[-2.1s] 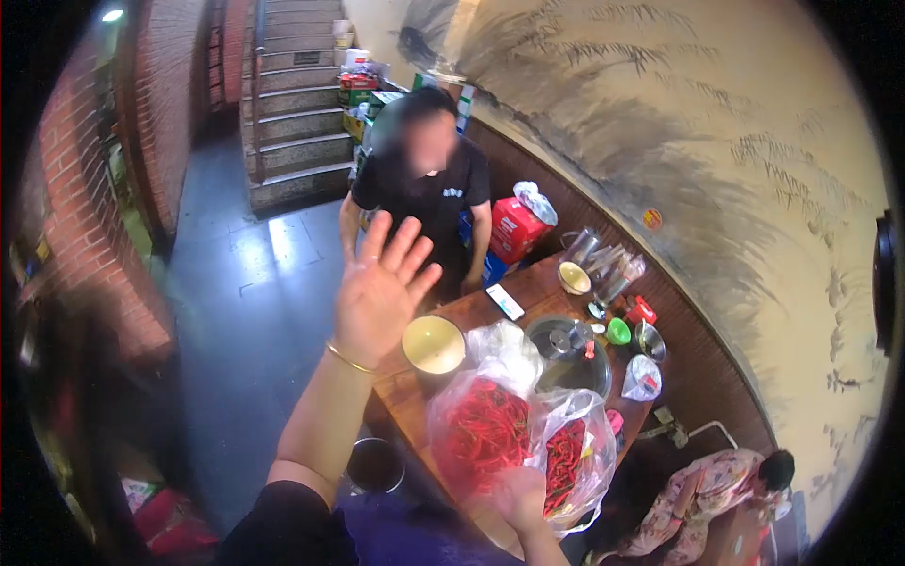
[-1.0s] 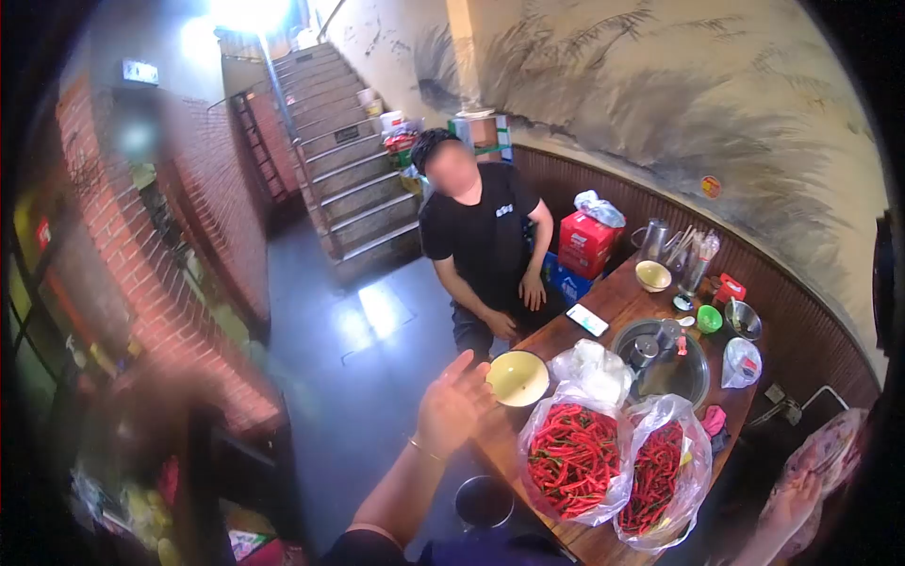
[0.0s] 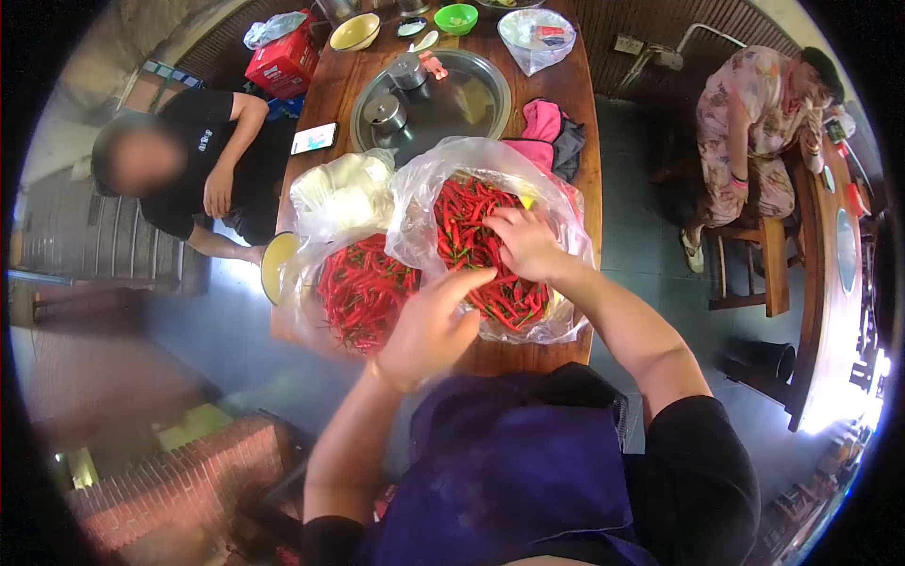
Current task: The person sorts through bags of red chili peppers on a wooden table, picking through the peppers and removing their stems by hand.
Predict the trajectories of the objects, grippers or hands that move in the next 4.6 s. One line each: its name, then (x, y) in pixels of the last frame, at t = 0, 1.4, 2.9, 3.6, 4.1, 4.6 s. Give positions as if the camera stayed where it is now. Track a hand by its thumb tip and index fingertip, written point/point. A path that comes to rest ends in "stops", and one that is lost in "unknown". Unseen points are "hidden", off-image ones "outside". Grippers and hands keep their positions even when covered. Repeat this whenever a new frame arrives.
clear plastic bag of chilies with white label: (492, 243) (501, 220) stops
red chili pepper: hidden hidden hidden hidden (468, 257) (436, 343)
left hand: (470, 313)/(487, 270) (432, 248)/(435, 248) (420, 423)/(428, 398) (380, 394)/(387, 383) (410, 359)/(419, 342) (429, 340)/(428, 338)
right hand: (506, 245)/(494, 217) (515, 176)/(504, 168) (479, 296)/(475, 290) (488, 227)/(484, 224) (469, 266)/(479, 258) (440, 348)/(425, 326)

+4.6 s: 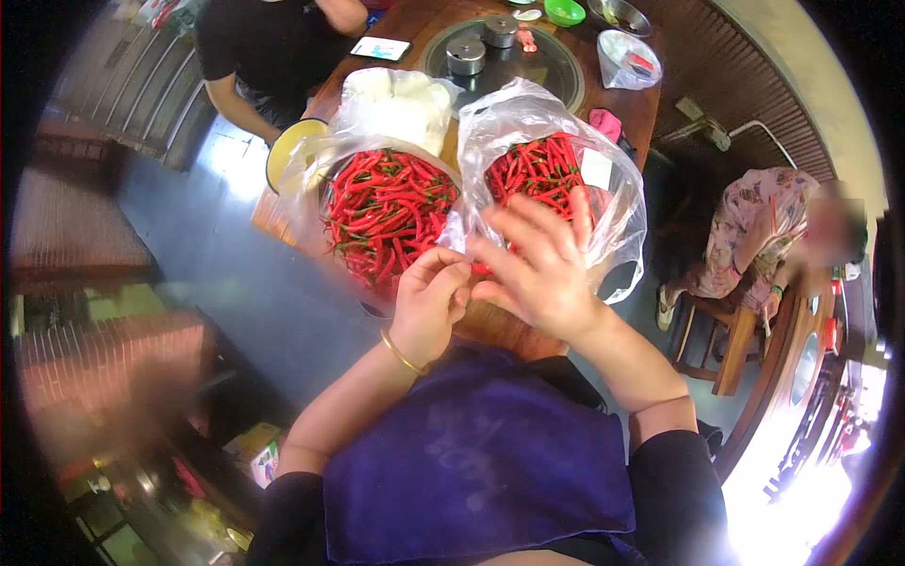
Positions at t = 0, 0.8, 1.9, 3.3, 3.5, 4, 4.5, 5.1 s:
red chili pepper: (479, 269) (375, 314) hidden hidden hidden hidden hidden hidden
red chili pepper: hidden hidden (375, 224) (330, 291) (329, 297) (326, 311) (316, 303) (316, 318)
left hand: (464, 266)/(463, 264) (373, 314)/(387, 319) (295, 290)/(300, 286) (321, 287)/(332, 287) (316, 299)/(328, 300) (330, 313)/(340, 318) (304, 312)/(323, 317) (309, 321)/(323, 317)
right hand: (488, 273)/(491, 242) (368, 313)/(362, 307) (373, 228)/(378, 212) (323, 274)/(327, 274) (330, 273)/(334, 278) (312, 310)/(318, 304) (321, 292)/(317, 289) (301, 305)/(266, 288)

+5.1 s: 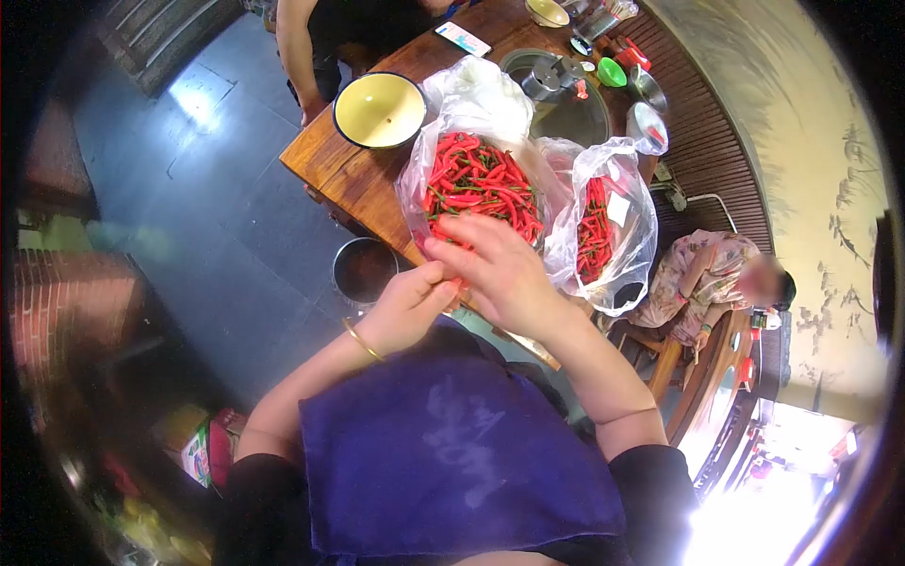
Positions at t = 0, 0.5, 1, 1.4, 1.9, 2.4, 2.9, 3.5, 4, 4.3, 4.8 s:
red chili pepper: (458, 283) (418, 251) hidden hidden hidden hidden hidden hidden hidden hidden hidden
red chili pepper: hidden hidden hidden hidden (474, 228) (489, 261) (490, 274) (486, 258) (368, 251) hidden hidden
left hand: (453, 284)/(462, 283) (412, 248)/(427, 251) (365, 260)/(365, 256) (364, 266)/(360, 260) (465, 248)/(466, 235) (470, 273)/(472, 265) (461, 282)/(466, 282) (474, 268)/(484, 269) (371, 260)/(373, 246) (366, 265)/(358, 248) (455, 257)/(465, 226)
right hand: (474, 265)/(451, 236) (474, 235)/(467, 212) (472, 201)/(474, 200) (490, 211)/(492, 205) (485, 236)/(479, 221) (496, 265)/(491, 254) (488, 281)/(484, 272) (503, 257)/(487, 250) (501, 193)/(495, 191) (487, 202)/(485, 198) (481, 254)/(477, 255)

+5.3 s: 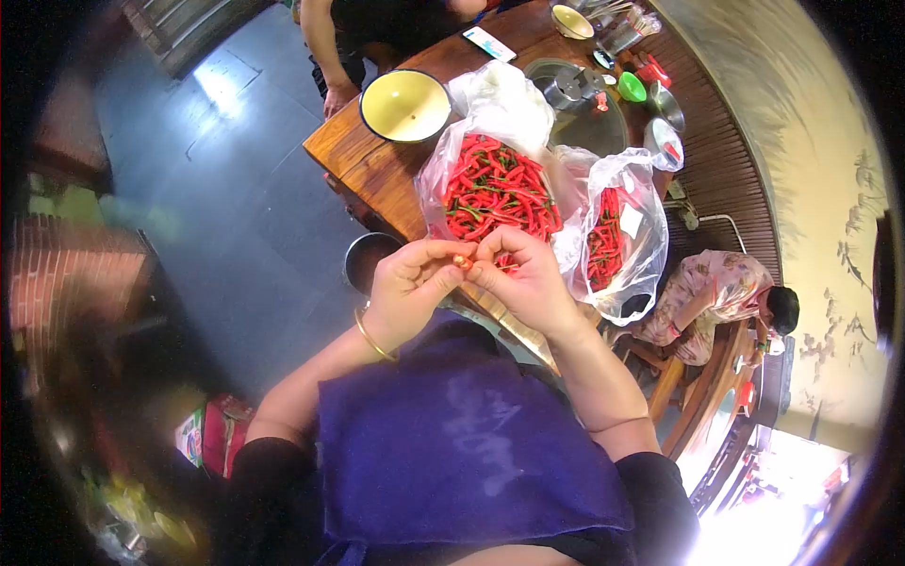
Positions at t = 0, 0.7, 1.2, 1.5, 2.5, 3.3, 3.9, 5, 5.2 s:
red chili pepper: (464, 262) (369, 271) hidden hidden hidden hidden hidden hidden hidden
left hand: (459, 269)/(464, 250) (360, 266)/(369, 266) (369, 252)/(374, 253) (350, 253)/(358, 252) (359, 257)/(360, 256) (445, 263)/(444, 252) (561, 278)/(565, 258) (616, 250)/(610, 243) (629, 245)/(625, 238)
right hand: (468, 268)/(482, 269) (512, 297)/(514, 300) (628, 263)/(620, 254) (612, 214)/(619, 203) (586, 208)/(600, 183) (604, 211)/(600, 190) (644, 242)/(641, 228) (640, 245)/(633, 223) (629, 245)/(626, 225)

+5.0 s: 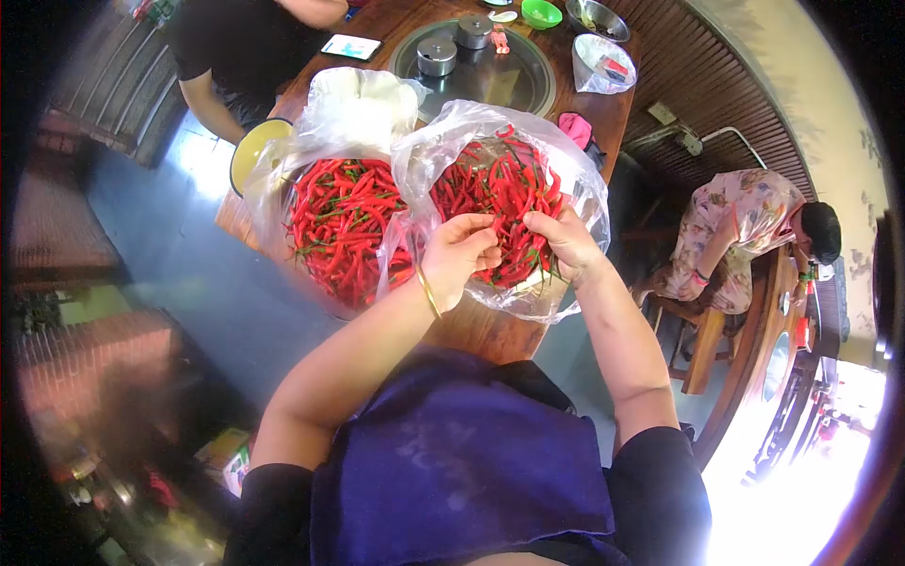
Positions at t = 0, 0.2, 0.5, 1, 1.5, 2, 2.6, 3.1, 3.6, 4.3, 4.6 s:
red chili pepper: hidden hidden (508, 201) (511, 202) (497, 188) (501, 223) (350, 297) (255, 292) (254, 310) (299, 298) hidden
left hand: (491, 234)/(488, 224) (500, 222)/(498, 213) (522, 204)/(511, 198) (510, 195)/(504, 194) (473, 179)/(470, 176) (487, 221)/(489, 211) (349, 292)/(356, 295) (251, 297)/(257, 298) (240, 313)/(247, 310) (296, 289)/(312, 289) (280, 280)/(300, 290)
right hand: (523, 216)/(519, 185) (515, 219)/(515, 189) (503, 220)/(507, 192) (509, 221)/(509, 182) (519, 220)/(530, 184) (515, 232)/(516, 221) (358, 302)/(348, 294) (262, 301)/(255, 286) (268, 288)/(266, 286) (437, 222)/(448, 197) (516, 232)/(523, 213)

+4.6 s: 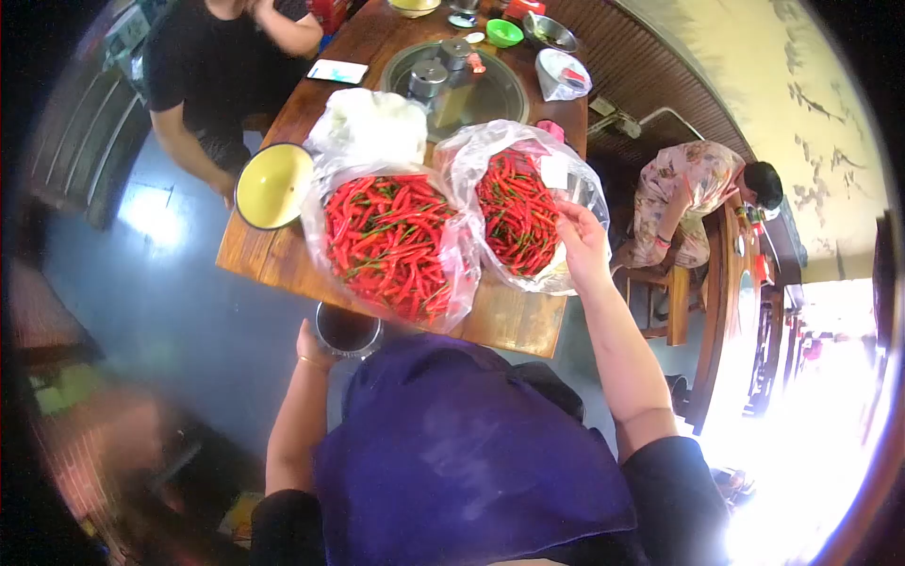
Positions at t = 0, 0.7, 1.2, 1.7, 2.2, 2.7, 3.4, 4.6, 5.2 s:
handful of red chili peppers: hidden (525, 201) (511, 212) (561, 201) (573, 215) (603, 217) (384, 236) (401, 237) (382, 242)
left hand: (305, 314)/(320, 323) (320, 351)/(324, 352) (327, 338)/(329, 333) (308, 350)/(314, 340) (308, 334)/(318, 324) (331, 311)/(344, 297) (347, 233)/(355, 221) (351, 236)/(357, 213) (339, 256)/(334, 247)
right hand: (559, 221)/(558, 205) (501, 226)/(505, 178) (487, 222)/(488, 203) (558, 166)/(556, 165) (577, 177)/(568, 177) (619, 183)/(598, 175) (375, 213)/(364, 205) (440, 263)/(430, 190) (396, 240)/(400, 229)

